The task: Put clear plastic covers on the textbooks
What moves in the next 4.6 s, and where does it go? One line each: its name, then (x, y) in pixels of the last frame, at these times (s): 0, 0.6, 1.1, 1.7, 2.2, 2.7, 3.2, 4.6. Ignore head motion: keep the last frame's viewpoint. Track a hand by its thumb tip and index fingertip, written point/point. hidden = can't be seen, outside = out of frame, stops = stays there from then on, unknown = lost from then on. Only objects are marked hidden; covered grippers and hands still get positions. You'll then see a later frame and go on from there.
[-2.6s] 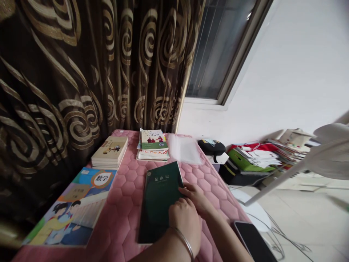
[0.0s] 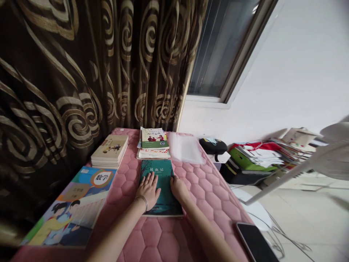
left hand: (158, 189)/(157, 176) (159, 190)/(158, 177) (158, 190)/(158, 177) (154, 167)/(153, 160) (151, 168)/(152, 160) (153, 167)/(150, 159) (156, 194)/(155, 180) (151, 220)/(155, 207)
right hand: (172, 178)/(170, 178) (173, 179)/(171, 179) (163, 190)/(162, 179) unknown

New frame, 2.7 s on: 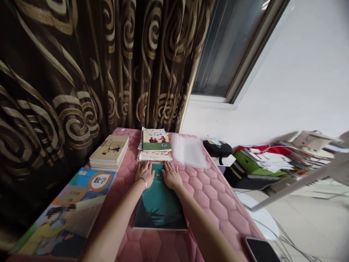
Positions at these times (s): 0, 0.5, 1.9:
left hand: (153, 170)/(151, 162) (156, 200)/(155, 184) (150, 229)/(155, 214)
right hand: (162, 169)/(164, 163) (163, 170)/(164, 163) (166, 232)/(166, 211)

